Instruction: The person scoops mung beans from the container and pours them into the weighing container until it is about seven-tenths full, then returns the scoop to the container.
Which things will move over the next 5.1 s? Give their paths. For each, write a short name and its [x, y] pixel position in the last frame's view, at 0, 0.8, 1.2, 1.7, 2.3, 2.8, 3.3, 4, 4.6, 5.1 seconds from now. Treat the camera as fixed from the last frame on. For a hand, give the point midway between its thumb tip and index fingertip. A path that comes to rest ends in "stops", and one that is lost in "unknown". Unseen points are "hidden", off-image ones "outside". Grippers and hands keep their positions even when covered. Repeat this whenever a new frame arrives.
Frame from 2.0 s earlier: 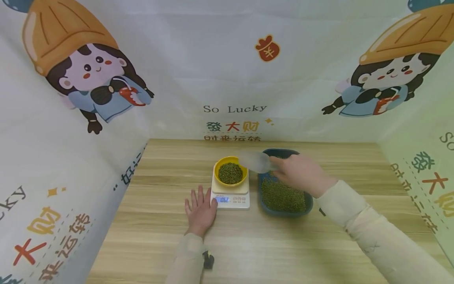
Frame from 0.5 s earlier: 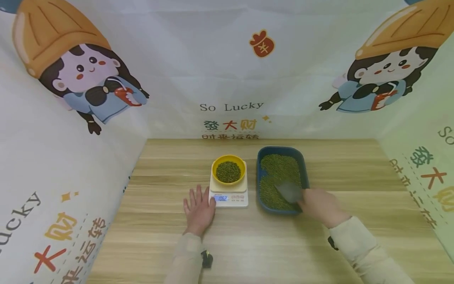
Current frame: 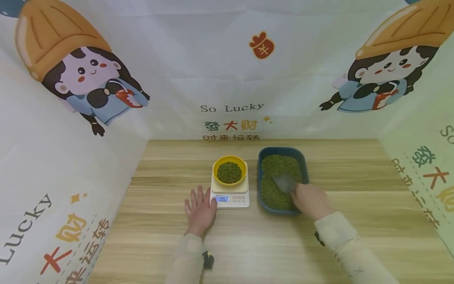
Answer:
translucent plastic scoop: [284, 183] [278, 175] [276, 173] [275, 172] [275, 170] [275, 169] [275, 169] [275, 167] stops
right hand: [285, 191] [276, 178] stops

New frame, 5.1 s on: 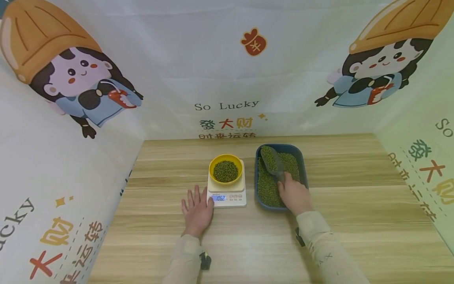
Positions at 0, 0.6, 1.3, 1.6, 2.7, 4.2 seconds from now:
translucent plastic scoop: [272, 162] [273, 161] [274, 159] [275, 158] [279, 153] [271, 158]

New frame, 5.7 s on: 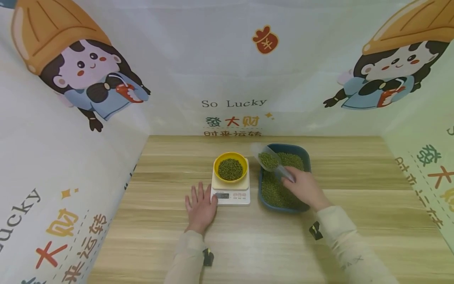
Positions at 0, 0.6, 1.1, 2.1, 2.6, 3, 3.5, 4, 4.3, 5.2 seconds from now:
translucent plastic scoop: [268, 159] [261, 157] [256, 158] [252, 159] stops
right hand: [273, 170] [267, 163] [264, 161] [260, 161] stops

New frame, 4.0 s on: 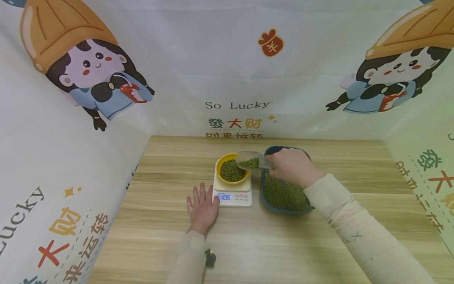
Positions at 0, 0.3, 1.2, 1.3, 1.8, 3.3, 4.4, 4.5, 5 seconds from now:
translucent plastic scoop: [253, 161] [251, 161] [253, 161] [253, 161] [255, 159] [258, 155] [294, 177] [296, 178] [299, 192]
right hand: [262, 166] [261, 166] [261, 165] [261, 165] [264, 164] [264, 160] [299, 181] [302, 181] [304, 187]

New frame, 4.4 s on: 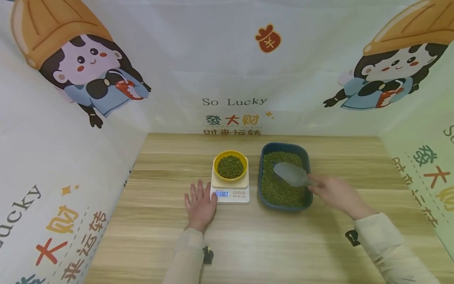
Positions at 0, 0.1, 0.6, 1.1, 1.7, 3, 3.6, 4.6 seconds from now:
translucent plastic scoop: [292, 174] [294, 175] [296, 188] [296, 195] [290, 191] [279, 178] [277, 170] [277, 165]
right hand: [297, 178] [299, 178] [301, 184] [300, 190] [291, 188] [279, 180] [278, 173] [277, 174]

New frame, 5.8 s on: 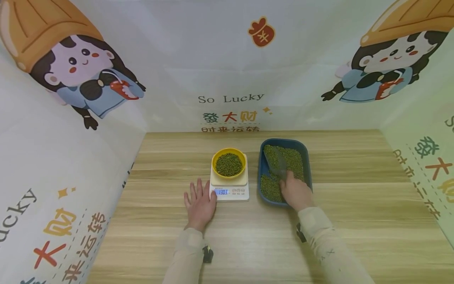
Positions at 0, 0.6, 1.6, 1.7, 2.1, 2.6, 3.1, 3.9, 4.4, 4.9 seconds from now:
translucent plastic scoop: [276, 161] [277, 158] [277, 154] [278, 152] [279, 151] [278, 152] [277, 154] [273, 154] [270, 142] [256, 138]
right hand: [276, 173] [276, 171] [277, 169] [277, 169] [277, 168] [277, 168] [276, 169] [273, 169] [273, 158] [266, 153]

